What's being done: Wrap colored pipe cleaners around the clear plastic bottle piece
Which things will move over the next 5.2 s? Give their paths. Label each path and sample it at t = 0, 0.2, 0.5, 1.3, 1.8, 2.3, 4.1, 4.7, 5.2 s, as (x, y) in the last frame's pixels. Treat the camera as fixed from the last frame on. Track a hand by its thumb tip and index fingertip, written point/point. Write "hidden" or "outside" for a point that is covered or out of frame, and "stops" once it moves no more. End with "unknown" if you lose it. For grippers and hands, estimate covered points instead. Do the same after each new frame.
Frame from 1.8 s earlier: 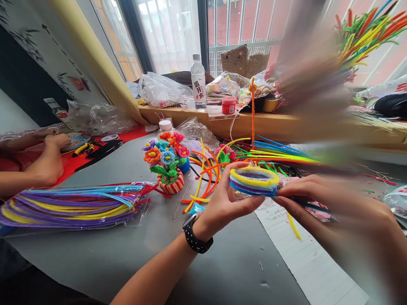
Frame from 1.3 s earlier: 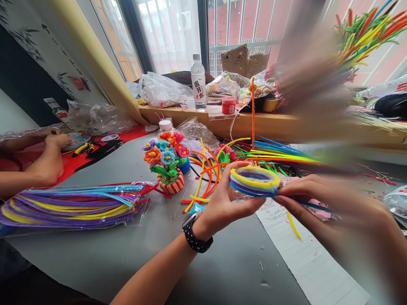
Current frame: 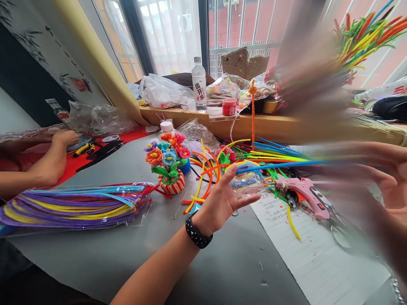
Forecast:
clear plastic bottle piece wrapped with pipe cleaners: (245, 178) (244, 177) (241, 176) (237, 175) (238, 174) (246, 176) (244, 180) (254, 178) (253, 180)
large black scissors: (340, 227) (340, 227) (340, 227) (340, 227) (337, 223) (341, 219) outside (296, 182) (286, 182)
left hand: (236, 167)/(248, 165) (231, 164)/(245, 163) (235, 167)/(243, 164) (239, 168)/(241, 163) (244, 175)/(238, 161) (248, 184)/(243, 161) (246, 177)/(249, 171) (250, 181)/(251, 169) (262, 193)/(260, 191)

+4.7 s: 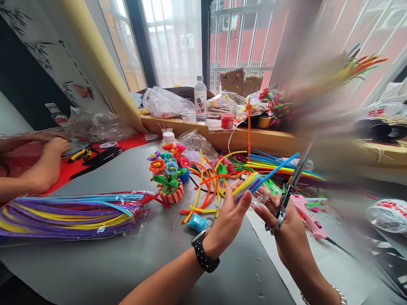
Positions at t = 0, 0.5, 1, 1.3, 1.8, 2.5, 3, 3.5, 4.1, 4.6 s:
clear plastic bottle piece wrapped with pipe cleaners: (251, 189) (250, 191) (252, 192) (252, 192) (252, 192) (228, 176) (235, 181) (239, 184) stops
large black scissors: (287, 193) (282, 194) (283, 199) (282, 200) (284, 200) (312, 219) (292, 227) (292, 230) stops
left hand: (248, 192)/(248, 180) (258, 203)/(256, 201) (254, 199)/(258, 207) (256, 199)/(259, 209) (254, 198)/(260, 209) (237, 187)/(235, 189) (242, 193)/(243, 197) (246, 196)/(247, 201) stops
right hand: (256, 206)/(262, 192) (254, 212)/(264, 194) (255, 217)/(263, 191) (254, 217)/(263, 192) (254, 216)/(264, 193) (300, 245)/(305, 236) (291, 271)/(300, 242) (289, 269)/(301, 254) (285, 265)/(304, 262) (286, 266)/(300, 265)

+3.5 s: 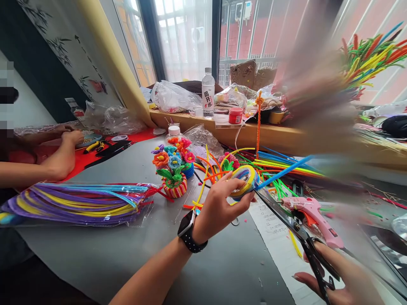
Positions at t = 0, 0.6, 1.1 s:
right hand: (295, 275)/(311, 261) (292, 271)/(313, 270) (292, 272)/(309, 273)

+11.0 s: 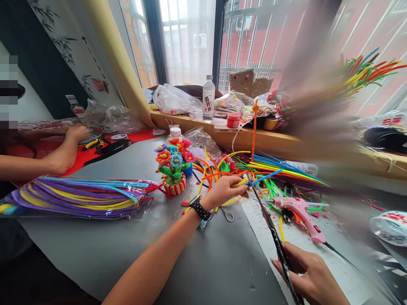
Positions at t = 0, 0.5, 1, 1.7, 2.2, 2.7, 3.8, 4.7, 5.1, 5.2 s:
clear plastic bottle piece wrapped with pipe cleaners: (240, 184) (240, 184) (241, 184) (241, 183) (240, 181) (241, 184) (238, 180) (248, 177) (241, 173) (240, 171)
left hand: (250, 187)/(247, 194) (250, 189)/(247, 194) (251, 188)/(248, 193) (250, 188)/(247, 193) (249, 185)/(245, 190) (250, 187)/(248, 192) (243, 183)/(238, 190) (253, 181)/(248, 187) (251, 179)/(247, 183) (250, 178)/(246, 182)
right hand: (271, 262)/(289, 273) (268, 260)/(286, 268) (267, 260)/(284, 270) (270, 261)/(286, 270) (268, 251)/(283, 260) (267, 253)/(281, 261) (268, 246)/(277, 255) (269, 247)/(281, 258) (283, 247)/(275, 254) (285, 249)/(276, 256)

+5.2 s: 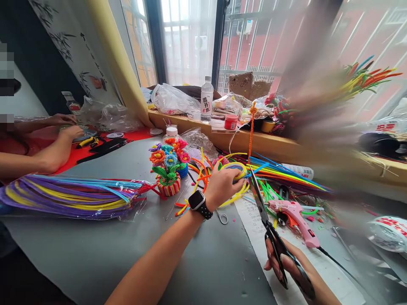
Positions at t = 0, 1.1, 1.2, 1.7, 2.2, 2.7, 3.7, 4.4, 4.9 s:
clear plastic bottle piece wrapped with pipe cleaners: (235, 173) (230, 184) (230, 185) (232, 186) (239, 187) (241, 188) (245, 187) (248, 184) (247, 181)
large black scissors: (269, 228) (269, 234) (269, 234) (271, 235) (273, 235) (275, 235) (275, 234) (274, 229) (295, 229)
left hand: (245, 180)/(241, 184) (243, 183)/(240, 191) (243, 184)/(239, 191) (244, 185)/(242, 192) (251, 187)/(248, 194) (254, 188)/(252, 195) (254, 187)/(249, 193) (256, 186)/(252, 193) (251, 186)/(249, 192)
right hand: (278, 254)/(269, 260) (271, 270)/(275, 270) (272, 268)/(277, 271) (276, 263)/(275, 273) (276, 259)/(274, 267) (274, 262)/(279, 271) (272, 251)/(276, 264) (269, 253)/(281, 268) (285, 246)/(292, 256)

